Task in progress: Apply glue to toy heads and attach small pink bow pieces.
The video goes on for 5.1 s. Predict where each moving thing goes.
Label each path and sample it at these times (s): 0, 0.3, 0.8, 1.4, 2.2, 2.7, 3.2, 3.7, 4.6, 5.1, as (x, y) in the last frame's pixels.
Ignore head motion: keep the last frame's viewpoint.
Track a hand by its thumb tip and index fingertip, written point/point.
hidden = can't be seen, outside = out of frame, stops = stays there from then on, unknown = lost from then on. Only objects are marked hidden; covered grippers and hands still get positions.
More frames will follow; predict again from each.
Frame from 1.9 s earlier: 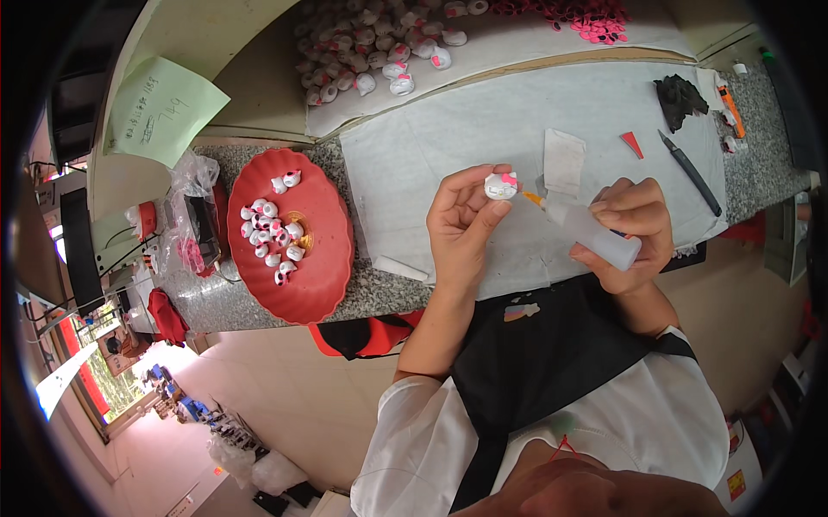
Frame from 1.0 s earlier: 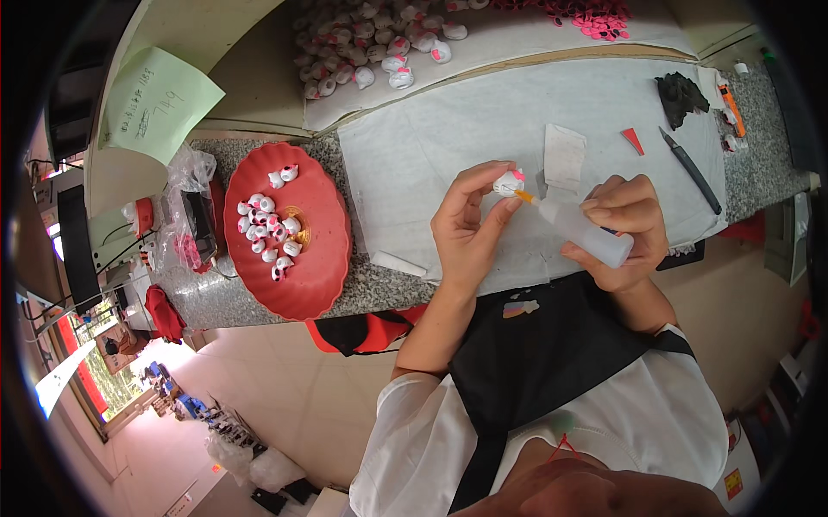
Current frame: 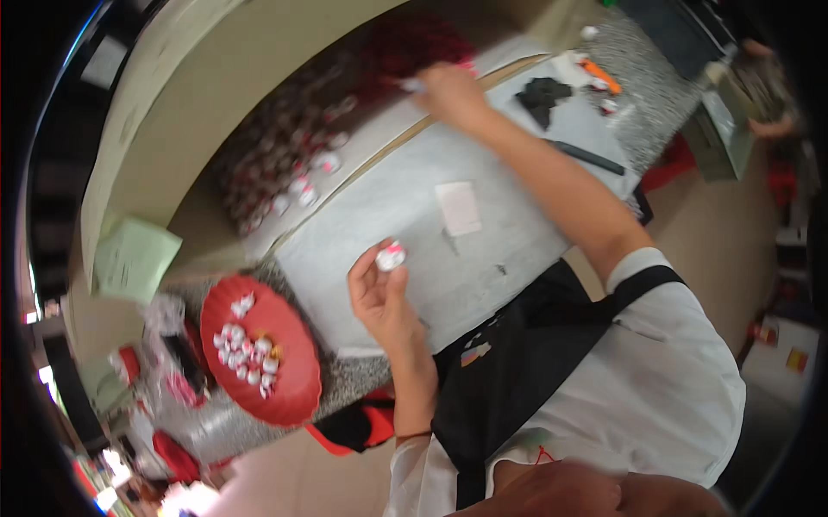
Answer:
translucent glue bottle with orange nozzle: (417, 85) (396, 128) (473, 215) (454, 232) (452, 234) (447, 233) (448, 238) (456, 211) (480, 220) (467, 261)
white cat toy head: (391, 256) (359, 277) (408, 253) (415, 258) (430, 259) (423, 255) (422, 261) (249, 344) stops
white cat toy head: (307, 196) (307, 196) (307, 196) (307, 196) (307, 196) (307, 196) (307, 196) (293, 209) (390, 252) (394, 257)
small pink and black bow piece: hidden (372, 141) (439, 252) (424, 265) (437, 267) (430, 262) hidden hidden (254, 342) (254, 342)
left hand: (398, 267)/(374, 247) (373, 289)/(348, 271) (418, 266)/(390, 243) (419, 274)/(399, 251) (427, 277)/(414, 253) (420, 273)/(408, 249) (423, 280)/(412, 260) (304, 220)/(289, 207) (399, 264)/(370, 237) (407, 270)/(377, 243)
right hand: (418, 98)/(425, 86) (399, 142)/(400, 126) (448, 250)/(447, 241) (429, 260)/(430, 244) (435, 274)/(424, 251) (431, 263)/(416, 249) (437, 269)/(418, 250) (447, 232)/(424, 199) (480, 235)/(488, 189) (464, 289)/(477, 242)

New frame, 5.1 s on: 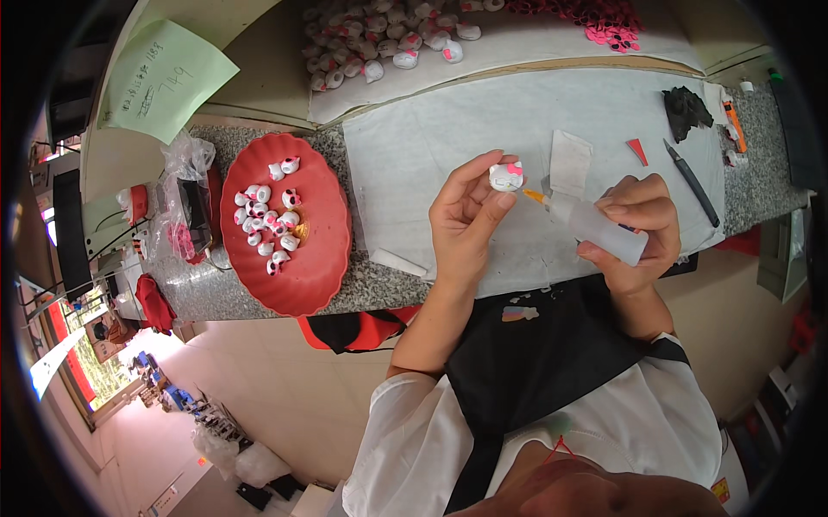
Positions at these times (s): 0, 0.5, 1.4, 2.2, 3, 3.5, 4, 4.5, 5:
translucent glue bottle with orange nozzle: (595, 227) (601, 227) (594, 232) outside (539, 38) (552, 71) (586, 181) (576, 180) (577, 189)
white cat toy head: (506, 177) (509, 178) (512, 177) (494, 172) (492, 167) (457, 162) (512, 176) (522, 183) (542, 200)
small pink and black bow piece: hidden hidden hidden hidden hidden (538, 60) (525, 195) (517, 194) (532, 212)
left hand: (513, 197)/(494, 153) (515, 200)/(497, 153) (520, 199)/(509, 155) (501, 191)/(482, 147) (498, 184)/(482, 142) (463, 178)/(439, 140) (514, 195)/(500, 159) (519, 201)/(509, 166) (529, 217)/(530, 191)
right hand: (575, 253)/(614, 216) (581, 249)/(620, 216) (565, 255)/(606, 220) outside (538, 47)/(539, 30) (559, 73)/(552, 58) (544, 202)/(546, 188) (537, 193)/(545, 175) (542, 217)/(532, 182)

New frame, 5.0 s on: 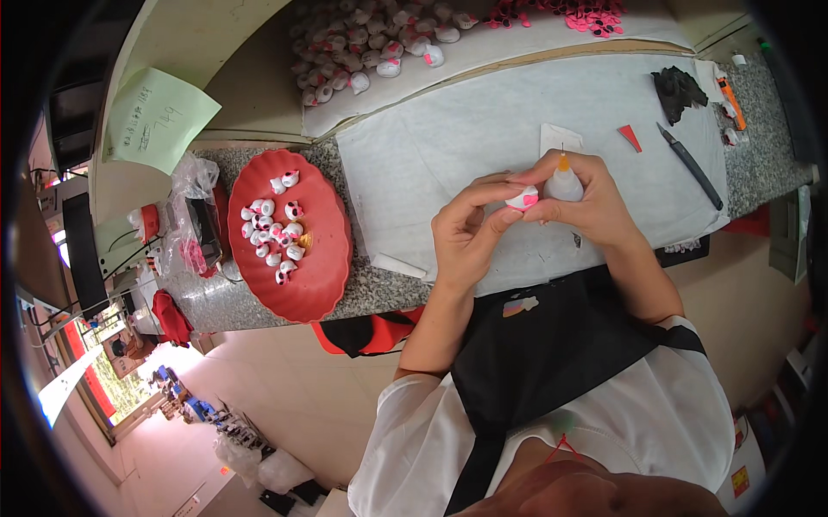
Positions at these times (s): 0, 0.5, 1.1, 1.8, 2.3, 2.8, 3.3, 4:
translucent glue bottle with orange nozzle: (564, 182) (566, 182) (560, 190) (579, 161) (577, 161) (614, 172) (575, 222) (580, 221)
white cat toy head: (523, 198) (520, 192) (518, 201) (334, 221) stops
white cat toy head: hidden hidden hidden (450, 30) (481, 101) (481, 172) (487, 178) (490, 179)
left hand: (518, 214)/(517, 188) (515, 208)/(512, 179) (514, 219)/(512, 194) (441, 52)/(450, 27) (494, 111)/(486, 76) (491, 188)/(468, 151) (498, 196)/(474, 158) (500, 198)/(480, 158)
right hand: (530, 213)/(518, 179) (530, 208)/(518, 178) (527, 218)/(514, 190) (556, 177)/(548, 119) (575, 180)/(566, 140) (609, 189)/(628, 150) (556, 254)/(594, 210) (555, 249)/(597, 210)

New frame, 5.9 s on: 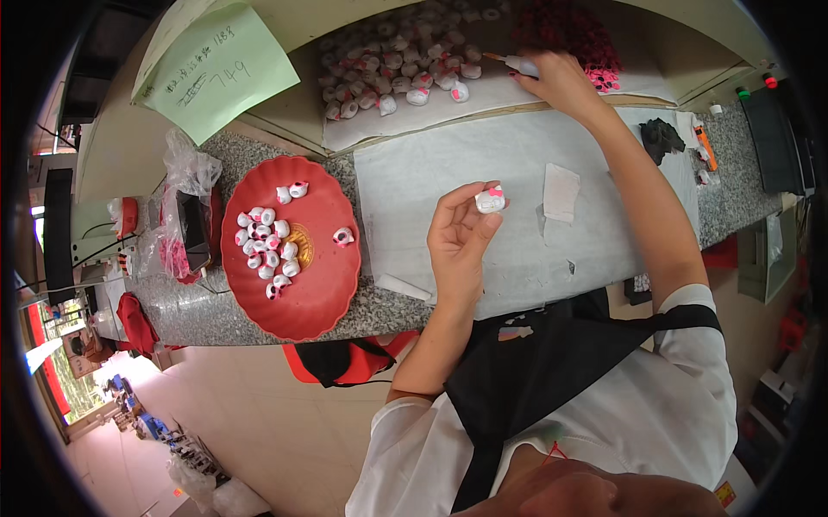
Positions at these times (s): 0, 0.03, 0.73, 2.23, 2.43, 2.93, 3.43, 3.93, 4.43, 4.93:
translucent glue bottle with orange nozzle: (524, 66) (526, 66) (577, 201) (571, 209) (569, 210) (565, 210) (570, 215) (577, 209) (580, 195) (587, 188)
white cat toy head: hidden hidden (505, 203) (530, 220) (527, 220) (524, 221) (526, 227) (443, 215) hidden hidden
white cat toy head: (471, 71) (471, 71) (471, 71) (471, 71) (471, 71) (471, 71) (471, 71) (471, 71) (481, 107) (493, 159)
small pink and black bow piece: (514, 74) (514, 74) (527, 217) (527, 230) (525, 230) (521, 230) (525, 237) hidden hidden hidden
right hand: (520, 76)/(521, 53) (521, 78)/(522, 56) (545, 218)/(546, 209) (538, 235)/(535, 212) (539, 233)/(530, 209) (535, 231)/(527, 210) (536, 242)/(529, 213) (551, 222)/(538, 185) (557, 208)/(546, 179) (586, 200)/(581, 170)

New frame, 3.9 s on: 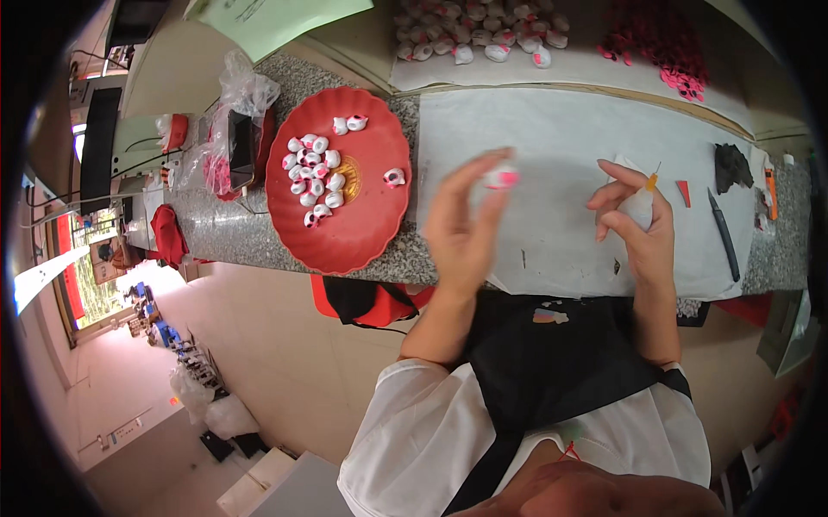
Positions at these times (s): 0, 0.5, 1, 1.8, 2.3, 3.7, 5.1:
translucent glue bottle with orange nozzle: (638, 208) (643, 195) (652, 189) (644, 254) (645, 255) (653, 229) (645, 202)
white cat toy head: (556, 39) (562, 78) (566, 132) (565, 181) (565, 181) (560, 175) (572, 178)
left hand: (500, 190)/(491, 157) (552, 48)/(561, 34) (560, 146)/(554, 114) (563, 200)/(552, 155) (565, 202)/(553, 157) (560, 197)/(549, 155) (569, 197)/(565, 161)
right hand: (608, 214)/(603, 172) (617, 202)/(613, 168) (648, 201)/(650, 169) (614, 277)/(662, 244) (615, 272)/(664, 248) (630, 242)/(674, 215) (609, 207)/(612, 197)

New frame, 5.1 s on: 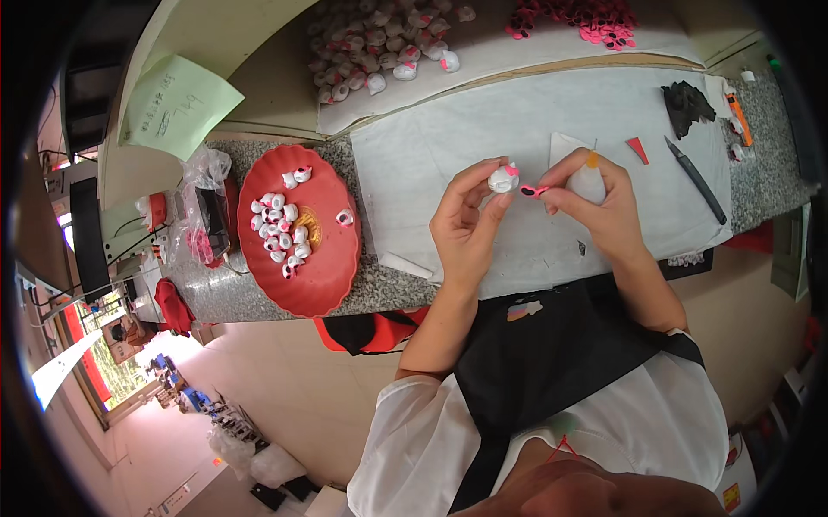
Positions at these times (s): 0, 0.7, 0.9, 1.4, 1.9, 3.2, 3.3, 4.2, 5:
translucent glue bottle with orange nozzle: (587, 181) (569, 184) (560, 194) (569, 189) (565, 188) (583, 170) (584, 174) (577, 234) (579, 237)
white cat toy head: (503, 178) (507, 190) (515, 198) (527, 201) (522, 197) hidden hidden hidden hidden
white cat toy head: (449, 61) (449, 61) (449, 61) (449, 61) (449, 61) (447, 65) (458, 71) (485, 187) (491, 188)
small pink and black bow piece: (533, 191) (509, 201) (514, 210) (523, 211) (518, 207) hidden hidden hidden hidden
left hand: (508, 197)/(494, 163) (512, 207)/(500, 175) (512, 214)/(505, 184) (521, 217)/(521, 189) (518, 215)/(515, 184) (453, 73)/(442, 54) (468, 86)/(461, 66) (499, 206)/(478, 168) (504, 209)/(482, 167)
right hand: (549, 196)/(551, 186) (532, 197)/(541, 176) (522, 217)/(518, 181) (533, 218)/(528, 187) (534, 213)/(522, 186) (567, 185)/(562, 138) (577, 187)/(572, 149) (550, 261)/(591, 219) (552, 260)/(592, 224)

